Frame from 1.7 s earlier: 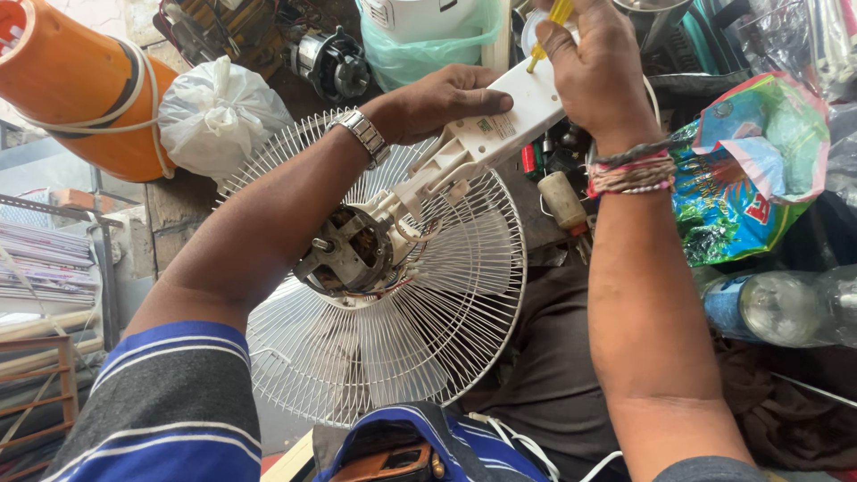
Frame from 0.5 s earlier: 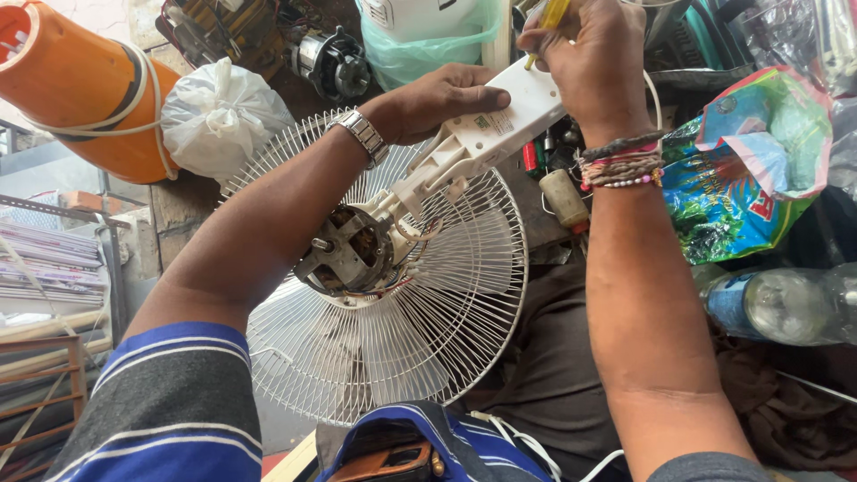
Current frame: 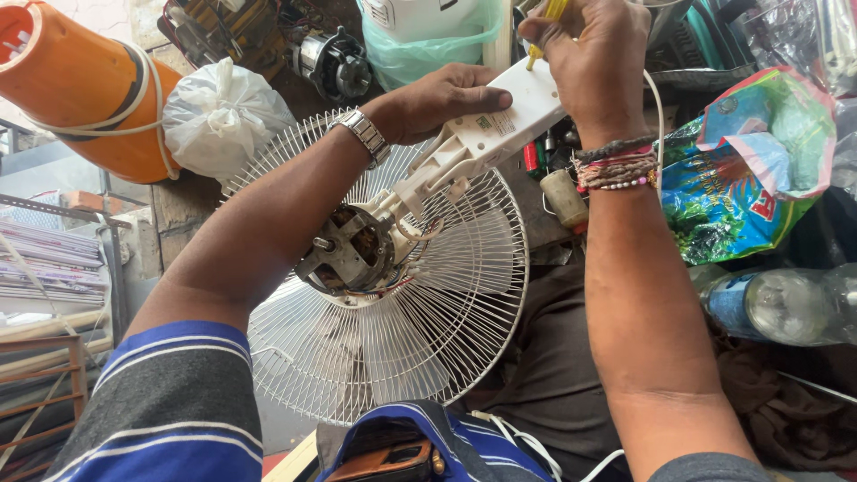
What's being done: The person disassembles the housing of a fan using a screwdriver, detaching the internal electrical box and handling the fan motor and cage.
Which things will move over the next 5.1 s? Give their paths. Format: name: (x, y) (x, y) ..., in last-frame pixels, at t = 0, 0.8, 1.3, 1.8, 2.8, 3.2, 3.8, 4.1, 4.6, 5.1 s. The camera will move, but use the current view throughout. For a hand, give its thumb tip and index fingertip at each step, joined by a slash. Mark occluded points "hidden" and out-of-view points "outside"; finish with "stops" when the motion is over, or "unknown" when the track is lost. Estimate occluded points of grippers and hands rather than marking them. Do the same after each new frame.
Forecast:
right hand: (527, 21)/(536, 18) (537, 20)/(536, 14) (540, 20)/outside (542, 23)/(539, 7) (542, 14)/outside (534, 22)/(554, 7) (547, 27)/(533, 18) (540, 30)/(540, 20) (536, 30)/(546, 10) (531, 30)/(540, 17)

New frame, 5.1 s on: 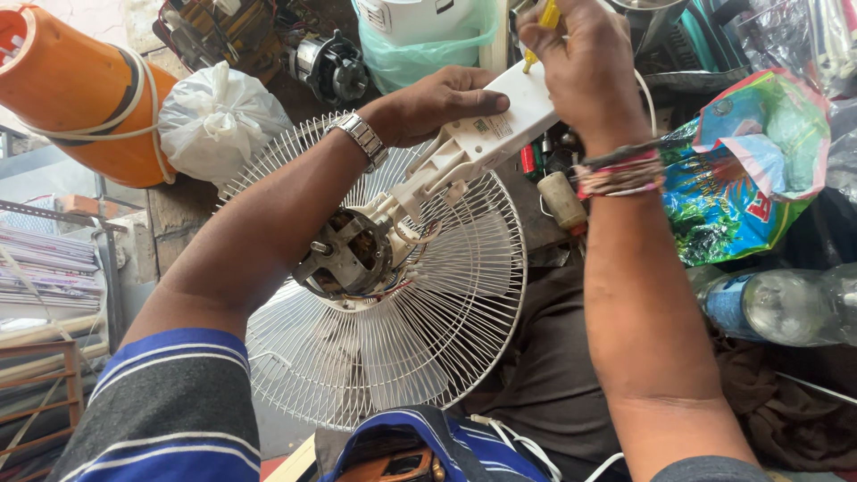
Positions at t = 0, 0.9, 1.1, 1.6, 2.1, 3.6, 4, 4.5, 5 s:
yellow screwdriver: (544, 28) (550, 25) (550, 21) (546, 21) (552, 21) (580, 49) stops
right hand: (527, 31)/(536, 19) (540, 31)/outside (523, 23)/(536, 11) (523, 19)/outside (538, 24)/(534, 12) (570, 44)/outside (562, 46)/(575, 1) (555, 51)/outside (565, 51)/outside

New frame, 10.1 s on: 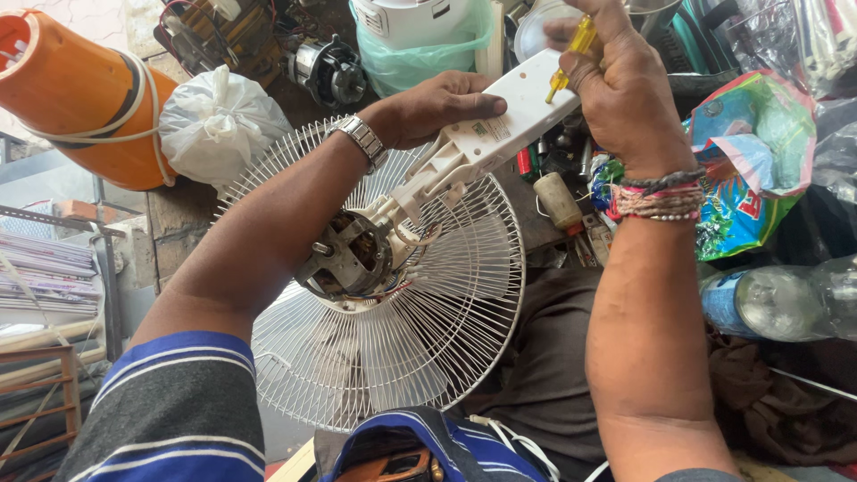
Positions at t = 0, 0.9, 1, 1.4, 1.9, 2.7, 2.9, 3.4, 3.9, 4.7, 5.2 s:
right hand: (564, 56)/(566, 5) (560, 46)/(568, 11) (550, 48)/(574, 10) (555, 46)/outside (548, 47)/(565, 3) (549, 53)/(570, 7) (551, 64)/(544, 21) (558, 68)/(550, 19) (552, 50)/(552, 15) (545, 60)/(575, 5) (550, 59)/(556, 14)

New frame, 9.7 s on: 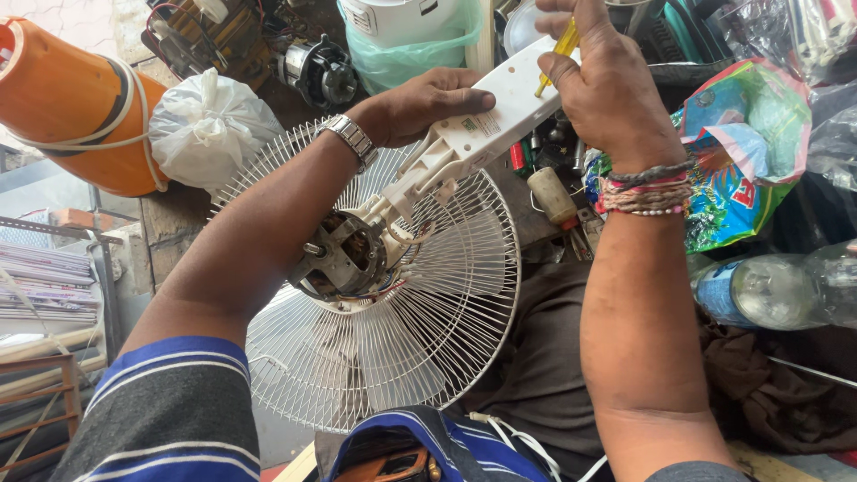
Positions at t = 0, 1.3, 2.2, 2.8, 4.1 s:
yellow screwdriver: (560, 54) (555, 51) (625, 10) hidden (617, 13)
right hand: (543, 56)/outside (531, 46)/(539, 10) outside unknown

